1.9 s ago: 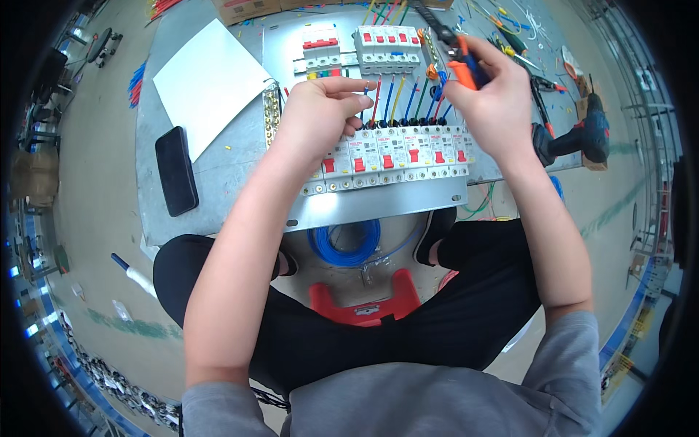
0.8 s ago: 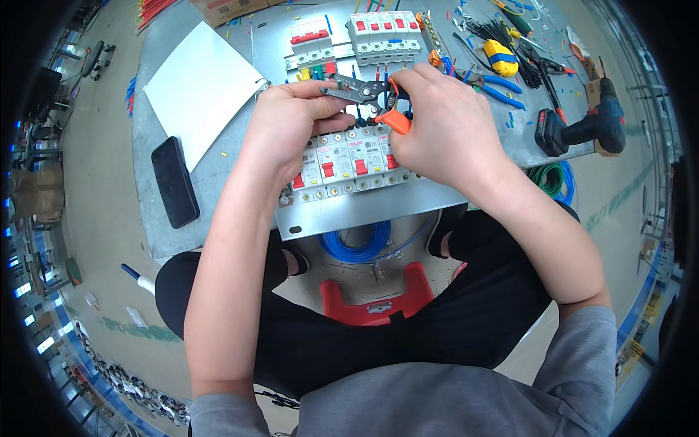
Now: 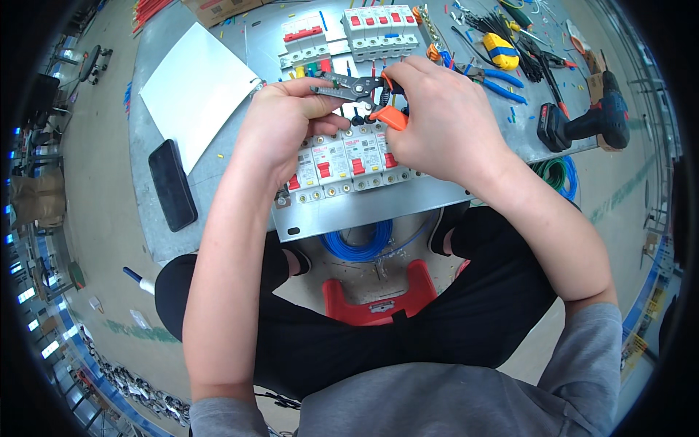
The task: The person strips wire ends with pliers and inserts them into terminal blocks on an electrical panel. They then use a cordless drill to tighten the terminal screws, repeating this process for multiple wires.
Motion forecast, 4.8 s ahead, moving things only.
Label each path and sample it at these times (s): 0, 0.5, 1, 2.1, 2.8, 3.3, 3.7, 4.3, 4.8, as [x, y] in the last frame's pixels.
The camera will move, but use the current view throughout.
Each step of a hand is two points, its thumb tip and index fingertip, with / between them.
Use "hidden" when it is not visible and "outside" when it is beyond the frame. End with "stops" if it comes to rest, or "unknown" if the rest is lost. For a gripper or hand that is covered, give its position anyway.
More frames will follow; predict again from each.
wire stripper with orange and blue handles: [377, 93] [386, 87] [456, 25] [361, 98] [367, 97] [354, 96] [358, 92] [395, 87] [371, 98]
left hand: [334, 97]/[342, 89] [342, 92]/[349, 90] [333, 90]/[327, 79] [323, 104]/[330, 93] [325, 102]/[333, 95] [316, 103]/[322, 96] [318, 101]/[327, 95] [313, 113]/[297, 87] [302, 99]/[306, 89]
right hand: [396, 117]/[398, 89] [404, 108]/[399, 79] [450, 60]/[447, 27] [381, 124]/[389, 92] [387, 125]/[386, 97] [385, 118]/[382, 87] [387, 113]/[382, 87] [407, 117]/[399, 75] [386, 123]/[389, 88]

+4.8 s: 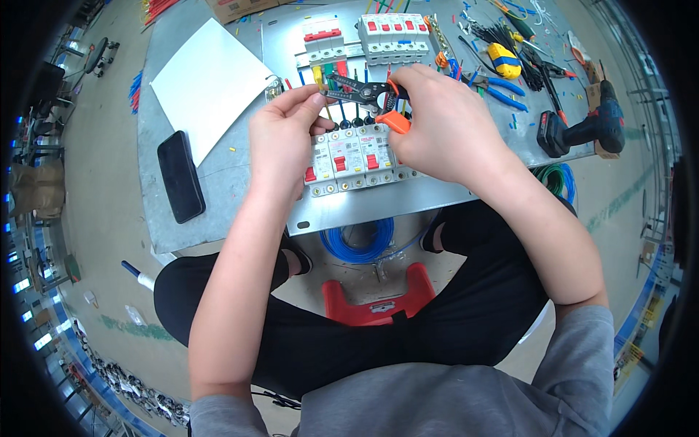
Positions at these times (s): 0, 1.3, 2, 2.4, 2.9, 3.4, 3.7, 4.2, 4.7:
wire stripper with orange and blue handles: [384, 99] [361, 102] [368, 98] [391, 72] [363, 106] [353, 102] stops
left hand: [318, 97]/[321, 88] [317, 105]/[319, 95] [326, 99]/[332, 90] [310, 103]/[305, 91] [310, 104]/[315, 94] [313, 107]/[315, 95] [313, 107]/[315, 97] [312, 110]/[315, 97] [318, 106]/[327, 100]
right hand: [398, 124]/[401, 91] [388, 126]/[386, 97] [381, 112]/[380, 85] [403, 105]/[401, 68] [382, 131]/[387, 99] [378, 125]/[370, 85] [369, 121]/[374, 94] [378, 121]/[372, 91] [372, 120]/[375, 96]

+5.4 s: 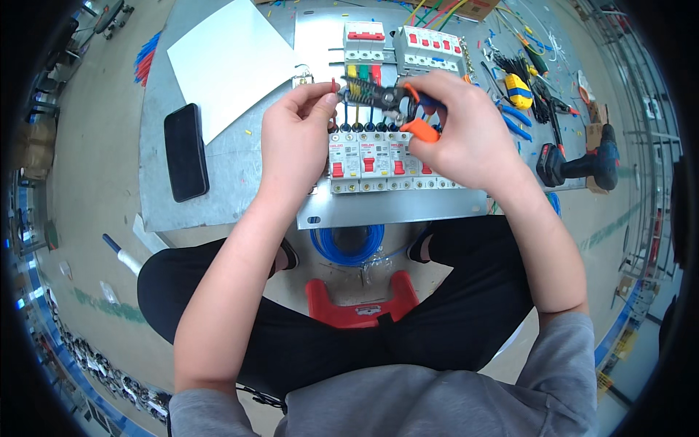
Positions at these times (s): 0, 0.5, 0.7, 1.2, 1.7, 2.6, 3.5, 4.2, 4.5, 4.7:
wire stripper with orange and blue handles: [403, 104] [378, 104] [370, 101] [368, 101] [370, 102] [376, 80] [517, 128] [489, 122] [487, 119] [525, 113]
left hand: [332, 96]/[334, 90] [329, 101]/[337, 92] [331, 101]/[337, 93] [330, 104]/[337, 94] [330, 104]/[337, 93] [324, 96]/[329, 86] [319, 80]/[317, 82] [344, 47]/[334, 83] [454, 196]/[435, 211] [490, 336]/[510, 334]
right hand: [413, 129]/[410, 87] [396, 133]/[402, 103] [390, 129]/[395, 95] [387, 130]/[396, 102] [389, 129]/[395, 101] [384, 113]/[393, 99] [511, 145]/[515, 135] [480, 143]/[497, 119] [480, 139]/[494, 125] [514, 126]/[519, 117]

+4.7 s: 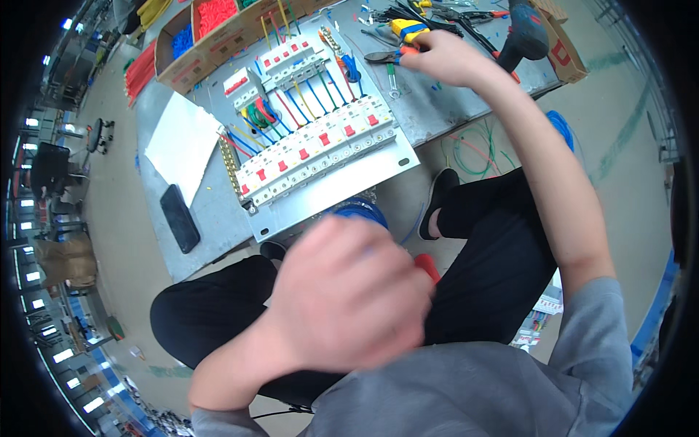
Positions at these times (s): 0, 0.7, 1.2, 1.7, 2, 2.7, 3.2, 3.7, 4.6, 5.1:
wire stripper with orange and blue handles: [411, 46] [382, 32] [373, 51] [365, 63] [359, 66] [358, 66] [365, 59] [388, 33] [370, 53] [371, 53]
left hand: [395, 289]/[411, 282] [356, 206]/[357, 165] [350, 85]/[333, 77] [329, 77]/[337, 73] [330, 77]/[337, 72] [332, 78]/[338, 75] [337, 83]/[341, 73] [352, 74]/[348, 71] [346, 70]/[343, 64] [349, 71]/[348, 63]
right hand: [400, 65]/[415, 53] [377, 45]/[384, 29] [373, 65]/[376, 54] [371, 76]/[364, 52] [367, 79]/[360, 55] [368, 77]/[362, 56] [370, 67]/[367, 51] [385, 45]/[388, 33] [370, 61]/[366, 48] [374, 64]/[363, 47]

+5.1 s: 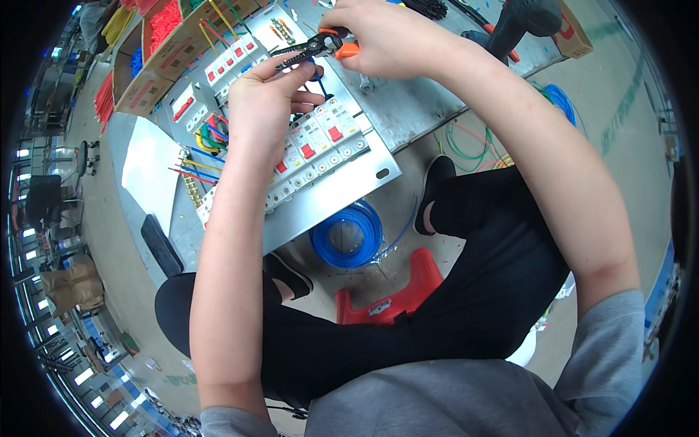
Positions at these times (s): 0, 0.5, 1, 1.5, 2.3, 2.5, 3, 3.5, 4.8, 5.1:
wire stripper with orange and blue handles: [333, 43] [336, 41] [336, 41] [337, 41] [388, 57] [388, 75] [396, 90] [381, 95] stops
left hand: [310, 67]/[311, 57] [312, 67]/[312, 56] [312, 68]/[311, 57] [312, 69]/[314, 66] [245, 123]/[249, 117] [198, 158]/[205, 166] [213, 197]/[212, 203] [219, 196]/[218, 203] [202, 159]/[208, 161] [167, 161]/[178, 164]
right hand: [343, 53]/[328, 34] [349, 50]/[330, 28] [351, 47]/[330, 27] [348, 55]/[335, 29] [393, 76]/[402, 47] [393, 90]/[400, 56] [389, 89]/[389, 52] [295, 74]/[289, 34] outside [373, 45]/[371, 41]

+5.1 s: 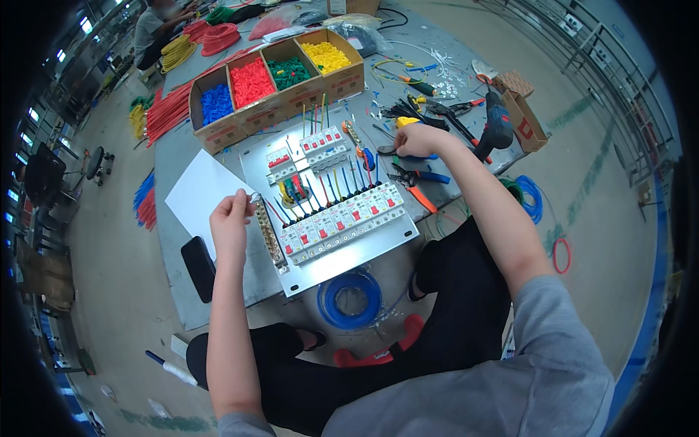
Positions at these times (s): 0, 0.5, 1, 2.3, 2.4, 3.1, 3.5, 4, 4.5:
left hand: [247, 195]/[251, 201] [278, 233]/[265, 209] [291, 243]/[275, 222] [293, 223]/[295, 220] stops
right hand: [401, 152]/[398, 148] [405, 182]/[407, 164] [381, 219]/[368, 194] [282, 206]/[283, 206] [282, 206]/[283, 206] [294, 220]/[290, 220] [289, 214]/[286, 215] [281, 215]/[278, 211] [284, 212]/[285, 212]

